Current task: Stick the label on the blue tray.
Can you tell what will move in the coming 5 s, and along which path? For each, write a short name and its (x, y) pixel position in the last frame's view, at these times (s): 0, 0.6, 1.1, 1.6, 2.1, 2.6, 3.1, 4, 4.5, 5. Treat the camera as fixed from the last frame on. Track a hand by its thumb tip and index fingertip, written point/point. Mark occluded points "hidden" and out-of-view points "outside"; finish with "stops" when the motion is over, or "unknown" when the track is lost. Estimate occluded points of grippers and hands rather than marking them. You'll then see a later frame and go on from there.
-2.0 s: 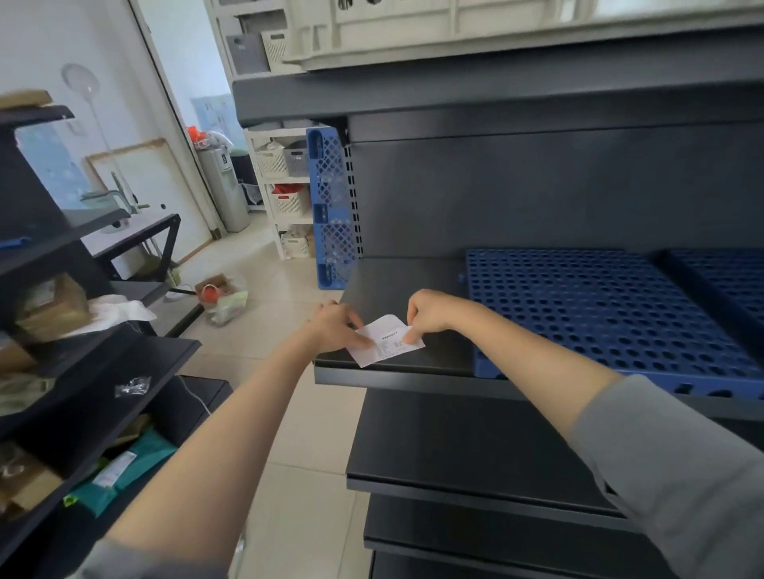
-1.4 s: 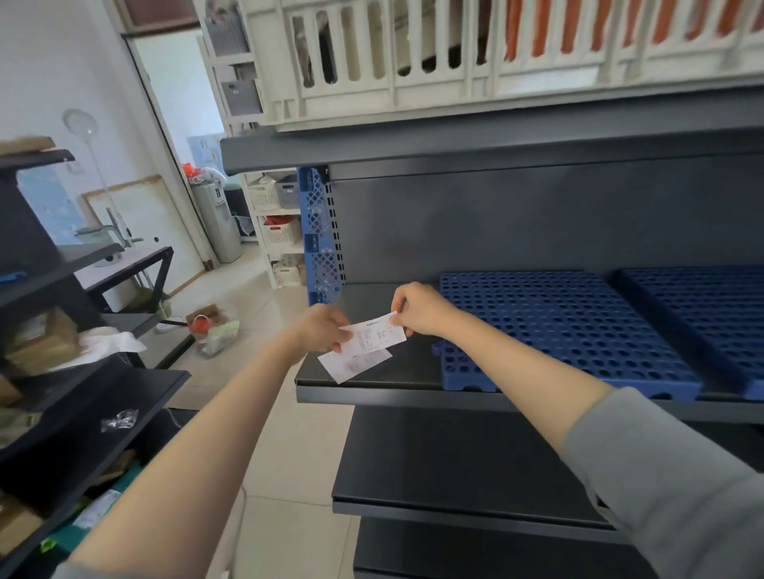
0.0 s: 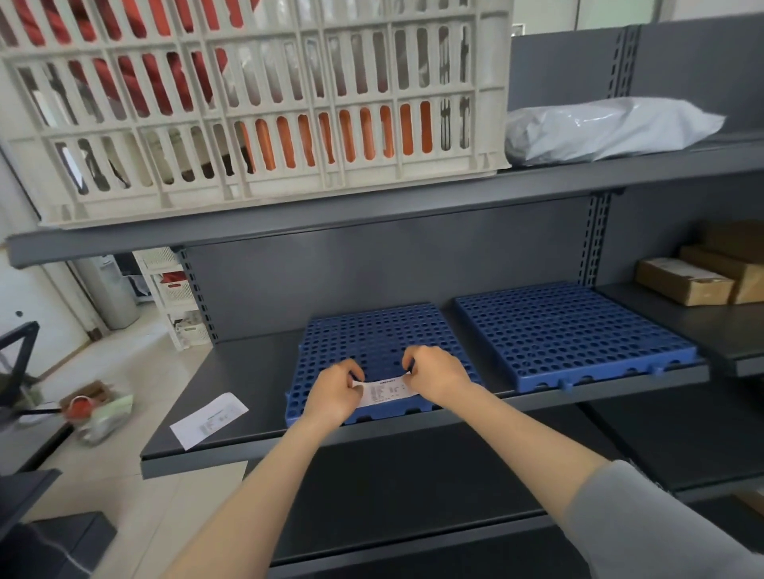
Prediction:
white paper label: (209, 420) (209, 420) (209, 420) (210, 421) (213, 420) (215, 379) (354, 320) (634, 350) (601, 328) (595, 343)
left hand: (350, 388)/(363, 381) (293, 360)/(288, 347) (151, 417)/(145, 396) (176, 419)/(172, 412) (179, 412)/(180, 400) (185, 376)/(187, 354) (310, 316)/(315, 305) (592, 321)/(592, 330) (560, 305)/(559, 312) (549, 332)/(555, 336)
right hand: (411, 373)/(405, 366) (332, 342)/(335, 320) (214, 393)/(215, 372) (220, 394)/(227, 383) (218, 390)/(219, 388) (217, 351)/(222, 350) (369, 292)/(378, 292) (677, 340)/(658, 311) (637, 310)/(611, 294) (621, 321)/(596, 316)

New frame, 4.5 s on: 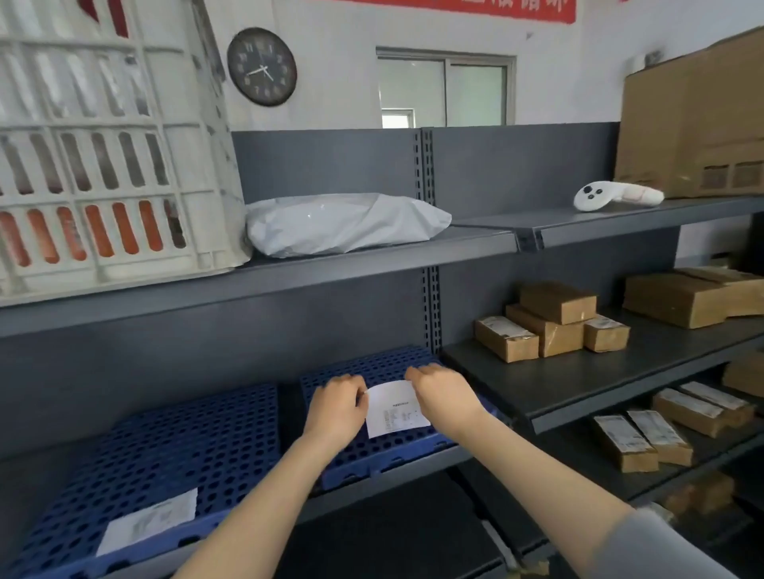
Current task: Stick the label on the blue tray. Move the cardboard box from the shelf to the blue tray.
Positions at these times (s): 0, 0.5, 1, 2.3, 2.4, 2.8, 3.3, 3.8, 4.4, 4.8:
cardboard box with handwriting: (674, 300) (674, 300) (674, 300) (674, 300) (674, 300) (674, 300) (674, 300) (674, 300) (672, 298) (658, 298)
left hand: (362, 386)/(364, 392) (365, 412)/(371, 416) (384, 393)/(376, 366) outside/(740, 294) outside outside outside (753, 283)/(741, 258) (734, 280)/(701, 272) (716, 284)/(675, 282)
right hand: (430, 385)/(411, 369) (432, 392)/(414, 387) (421, 394)/(408, 367) outside outside outside outside outside (733, 277)/(718, 264) (731, 280)/(720, 274)

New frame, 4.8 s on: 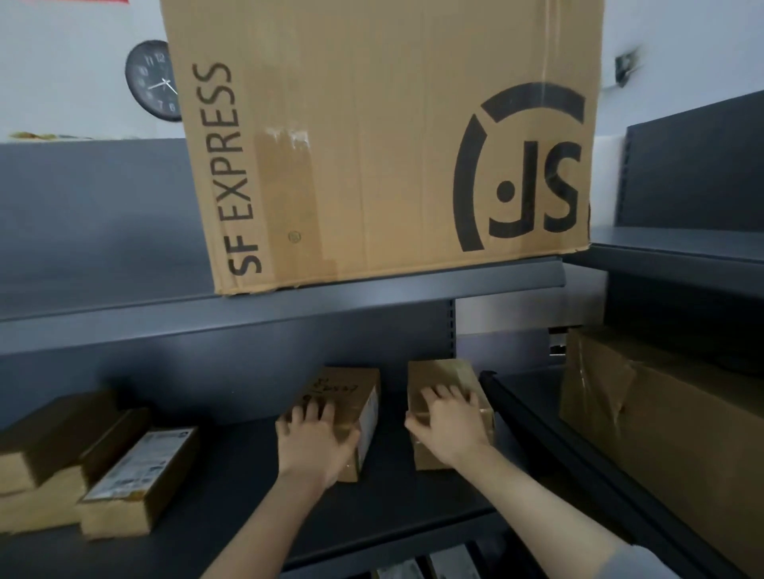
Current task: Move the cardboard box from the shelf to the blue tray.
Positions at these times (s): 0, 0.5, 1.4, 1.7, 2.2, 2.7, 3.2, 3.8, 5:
cardboard box with handwriting: (337, 418) (339, 417) (324, 415) (306, 420) (132, 564) hidden hidden hidden hidden
taped cardboard box: (448, 409) (447, 409) (435, 409) (435, 410) (365, 489) outside hidden hidden outside
left hand: (357, 421)/(332, 401) (365, 419)/(320, 387) (342, 424)/(300, 381) (324, 434)/(280, 379) outside/(60, 517) unknown
right hand: (407, 410)/(423, 389) (404, 419)/(447, 386) (397, 429)/(434, 385) (392, 438)/(436, 385) outside/(355, 460) outside unknown

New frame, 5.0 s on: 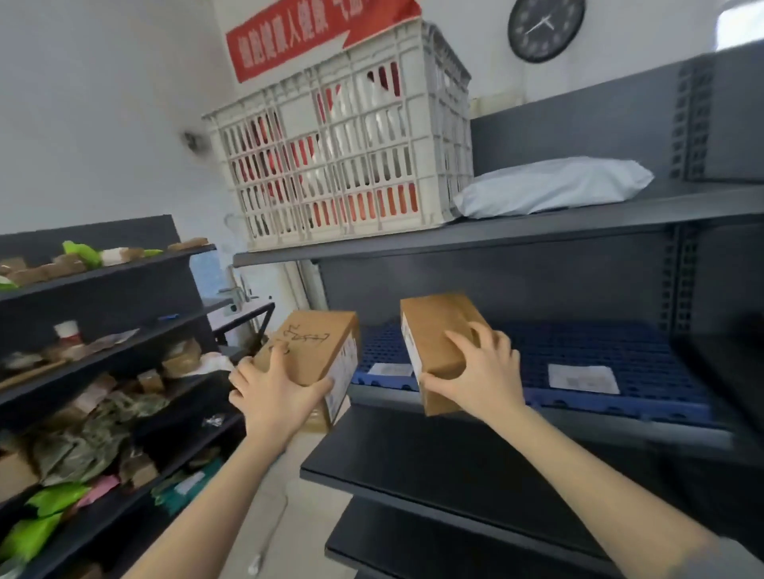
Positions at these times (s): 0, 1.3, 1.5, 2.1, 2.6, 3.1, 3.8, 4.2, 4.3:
cardboard box with handwriting: (313, 363) (360, 323) (359, 321) (345, 318) (336, 332) hidden hidden hidden hidden
taped cardboard box: (444, 349) (436, 334) (434, 333) (422, 329) (431, 334) (431, 334) hidden hidden hidden
left hand: (328, 373)/(279, 338) (373, 325)/(350, 306) (375, 320)/(355, 307) (364, 307)/(356, 293) (401, 330)/(392, 312) (690, 414)/(654, 362) outside unknown
right hand: (420, 373)/(448, 328) (401, 335)/(430, 310) (393, 331)/(427, 309) (391, 316)/(420, 291) (433, 342)/(472, 311) outside unknown

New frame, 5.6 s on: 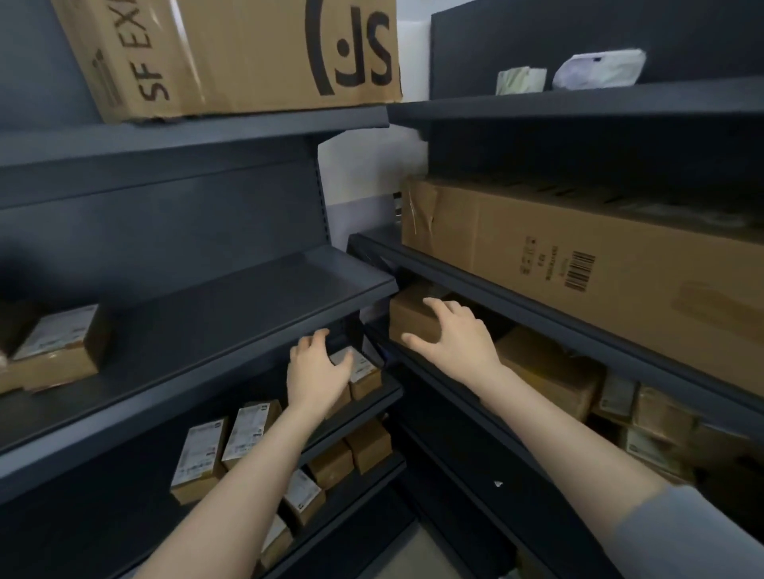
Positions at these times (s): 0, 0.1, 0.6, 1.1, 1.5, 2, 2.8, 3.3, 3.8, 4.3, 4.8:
small brown cardboard box with marker writing: (331, 463) (331, 463) (331, 463) (331, 463) (331, 463) (327, 451) (327, 457) (284, 480) outside outside hidden
small brown cardboard box marked 267: (369, 444) (369, 444) (369, 444) (369, 444) (369, 444) (360, 434) (367, 435) (329, 445) outside outside hidden
left hand: (349, 346)/(324, 327) (354, 351)/(331, 332) (377, 414)/(357, 400) (362, 465)/(344, 451) (344, 447)/(326, 436) (346, 440)/(325, 430) (344, 447)/(313, 438) (301, 466)/(262, 465) outside outside unknown
right hand: (404, 329)/(426, 293) (405, 333)/(424, 300) (390, 393)/(400, 368) (388, 452)/(398, 434) (352, 454)/(368, 421) (349, 448)/(365, 418) (359, 450)/(375, 420) (325, 460)/(336, 423) outside/(196, 554) outside unknown

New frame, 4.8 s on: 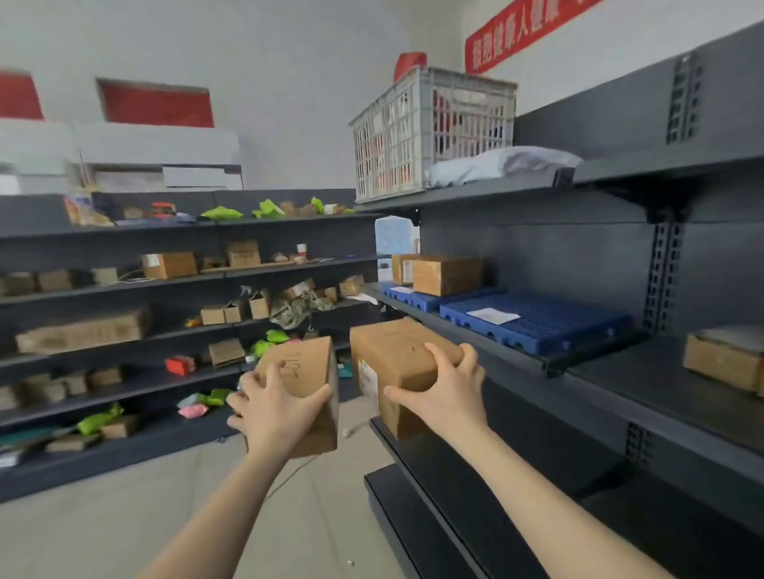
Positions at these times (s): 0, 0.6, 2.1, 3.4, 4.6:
small brown cardboard box with marker writing: (298, 393) (305, 249) (389, 231) (381, 231) hidden
small brown cardboard box marked 267: (403, 371) (415, 224) (425, 234) (400, 231) hidden
left hand: (325, 380)/(280, 361) (324, 225)/(289, 217) (392, 228)/(384, 220) (386, 226)/(385, 221) outside
right hand: (387, 385)/(428, 340) (401, 230)/(438, 202) (409, 234)/(445, 221) (396, 234)/(428, 216) unknown

